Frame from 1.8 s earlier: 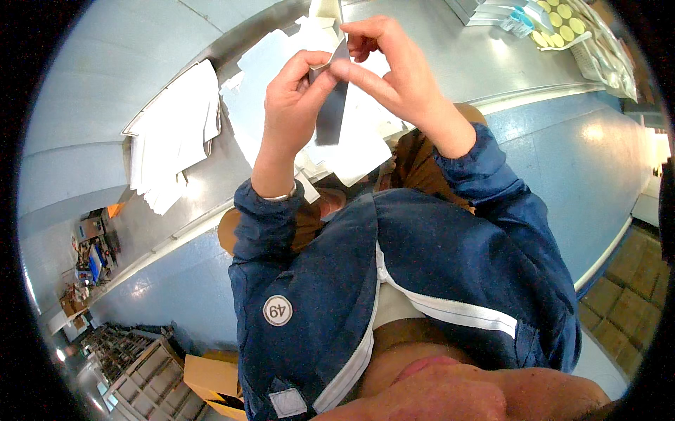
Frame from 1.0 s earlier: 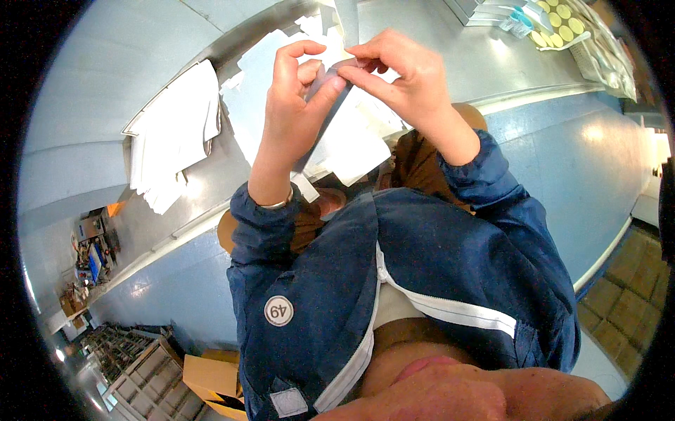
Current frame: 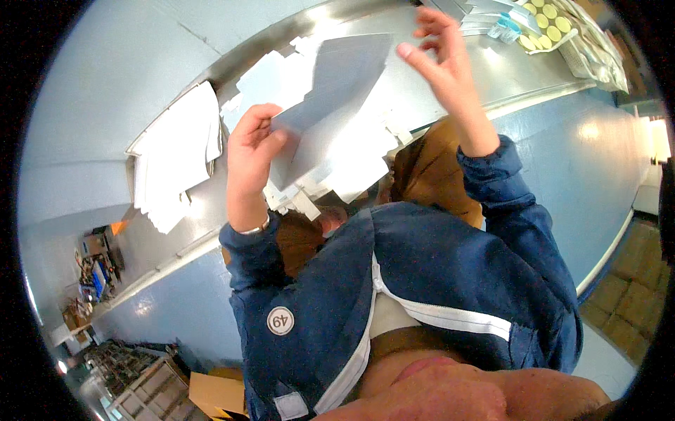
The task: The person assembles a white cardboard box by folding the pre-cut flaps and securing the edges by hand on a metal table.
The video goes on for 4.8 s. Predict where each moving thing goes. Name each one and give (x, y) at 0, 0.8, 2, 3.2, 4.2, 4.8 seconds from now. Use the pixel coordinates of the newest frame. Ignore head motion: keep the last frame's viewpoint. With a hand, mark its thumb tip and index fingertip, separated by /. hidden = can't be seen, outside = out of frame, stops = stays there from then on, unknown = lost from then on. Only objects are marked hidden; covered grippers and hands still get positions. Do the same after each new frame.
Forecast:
partly folded grey-white cardboard box: (329, 100) (306, 108) (318, 136) (315, 123) (313, 125) (301, 129)
left hand: (280, 136)/(280, 113) (276, 136)/(259, 106) (312, 191)/(321, 173) (331, 160)/(323, 165) (312, 184)/(316, 176) (317, 183)/(319, 174)
right hand: (401, 49)/(418, 13) (354, 88)/(352, 82) (382, 159)/(377, 155) (341, 150)/(347, 147) (350, 152)/(352, 150) (348, 147)/(342, 144)

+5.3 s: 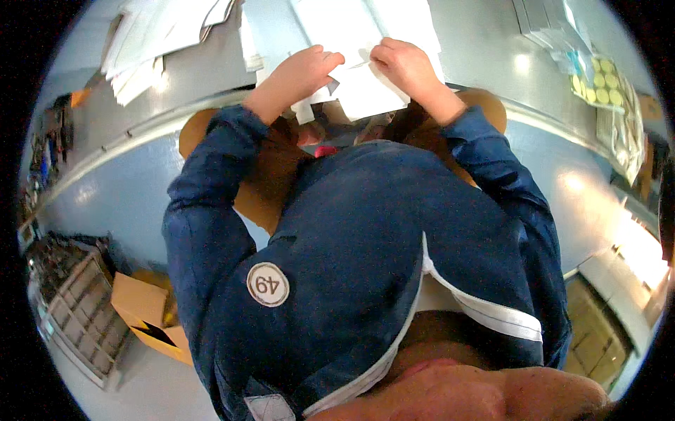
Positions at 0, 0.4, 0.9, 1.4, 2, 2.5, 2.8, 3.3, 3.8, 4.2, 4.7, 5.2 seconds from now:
left hand: (330, 79)/(343, 62) (331, 76)/(338, 63) (339, 70)/(342, 58) (336, 67)/(344, 58) (338, 74)/(341, 59) (319, 80)/(331, 69) (308, 82)/(324, 72) (318, 85)/(327, 75) (330, 72)/(323, 55) (332, 67)/(334, 39) (341, 83)/(337, 68) (345, 78)/(338, 69)
right hand: (378, 61)/(376, 56) (358, 121)/(344, 94) (361, 98)/(342, 80) (357, 80)/(345, 72) (349, 72)/(344, 69) (431, 78)/(425, 60) (399, 80)/(394, 63) (393, 66)/(392, 59) (386, 60)/(394, 60) (372, 68)/(359, 48) (369, 66)/(366, 61) (366, 70)/(362, 63)

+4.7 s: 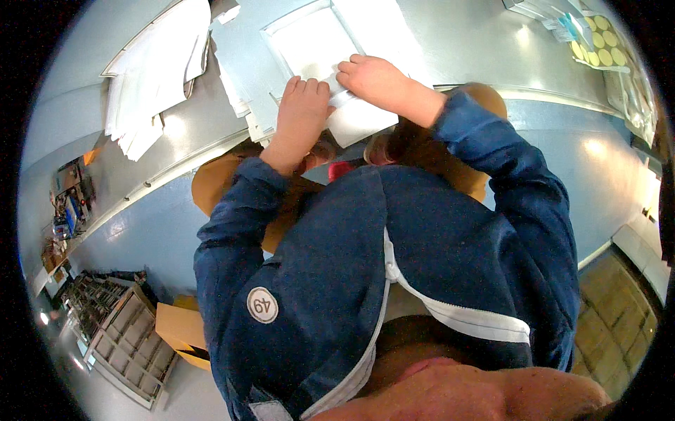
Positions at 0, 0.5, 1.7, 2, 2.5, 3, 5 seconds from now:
partly folded grey-white cardboard box: (311, 44) (311, 44) (315, 52) (315, 50) (321, 52) (314, 53) (323, 54)
left hand: (330, 107)/(323, 93) (333, 100)/(325, 92) (323, 103)/(321, 101) (322, 103)/(318, 98) (301, 114)/(311, 96) (302, 107)/(315, 95) (339, 115)/(338, 100)
right hand: (354, 85)/(350, 80) (354, 88)/(348, 81) (362, 93)/(354, 82) (361, 91)/(353, 81) (330, 110)/(327, 104) (334, 114)/(329, 106) (349, 96)/(348, 92)

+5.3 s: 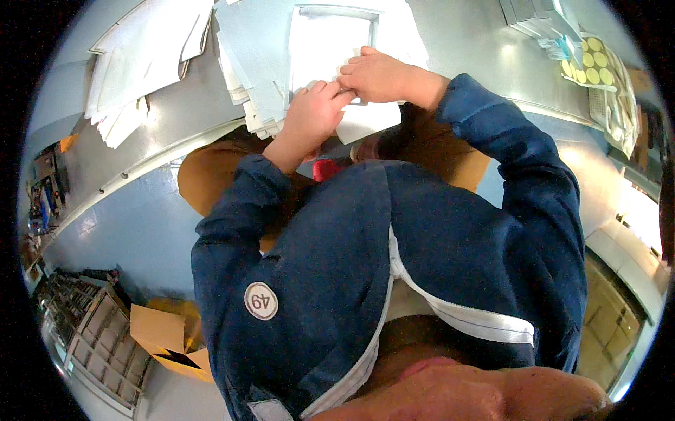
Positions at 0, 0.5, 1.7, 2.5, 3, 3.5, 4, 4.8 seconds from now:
partly folded grey-white cardboard box: (332, 47) (328, 51) (344, 44) (526, 23) stops
stack of flat grey-white box blanks: (268, 47) (268, 47) (268, 47) (314, 31) (313, 32) (331, 20) (372, 23) (270, 23)
left hand: (341, 110)/(351, 96) (341, 111)/(354, 99) (341, 111)/(343, 95) (274, 61)/(244, 44) (264, 60)/(225, 47) (270, 52)/(247, 37) outside (268, 56)/(268, 34)
right hand: (355, 92)/(353, 88) (363, 87)/(360, 85) (362, 102)/(356, 97) (381, 29)/(394, 8) (377, 38)/(385, 15) (398, 2)/outside unknown

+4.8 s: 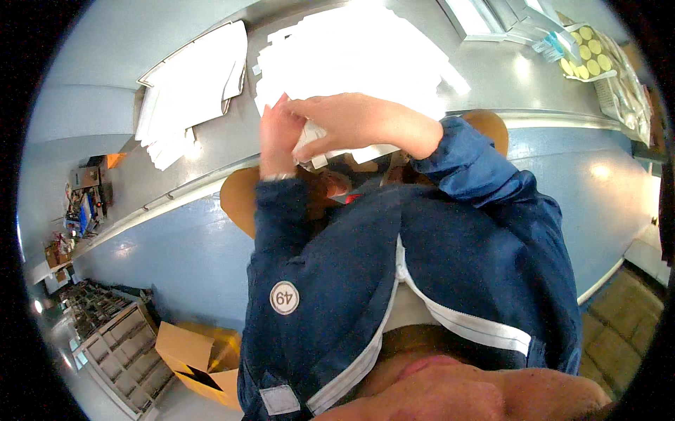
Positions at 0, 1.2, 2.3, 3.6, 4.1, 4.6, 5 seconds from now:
white die-cut cardboard box blank: (353, 61) (361, 81) (358, 90) (350, 92) (359, 86) stops
left hand: (294, 90)/(294, 73) (273, 79)/(277, 82) (353, 80)/(313, 69) (321, 89)/(294, 70) (326, 91)/(300, 79) (328, 84)/(317, 92) (327, 86)/(314, 91)
right hand: (304, 142)/(296, 105) (430, 63)/(426, 54) (367, 75)/(385, 58) (362, 72)/(360, 59) (336, 89)/(331, 73) (338, 92)/(327, 81) (334, 97)/(331, 69)

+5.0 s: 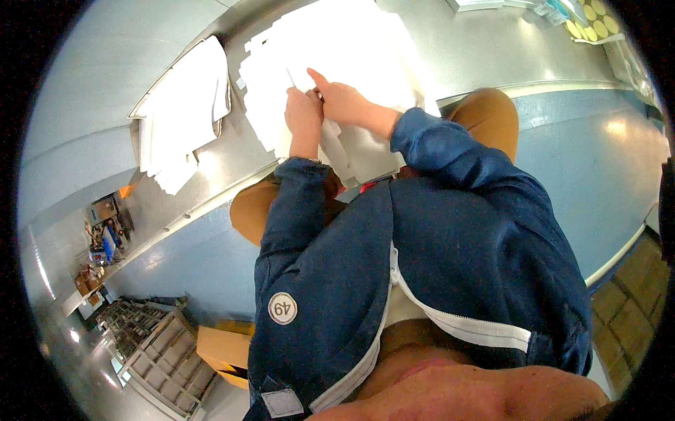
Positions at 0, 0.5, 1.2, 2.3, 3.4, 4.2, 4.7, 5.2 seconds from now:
right hand: (322, 103)/(313, 73) (321, 103)/(319, 79) (353, 80)/(369, 52) (361, 69)/(389, 46) (389, 58)/(393, 52) (376, 68)/(393, 63) (376, 69)/(391, 61) (365, 72)/(384, 41)

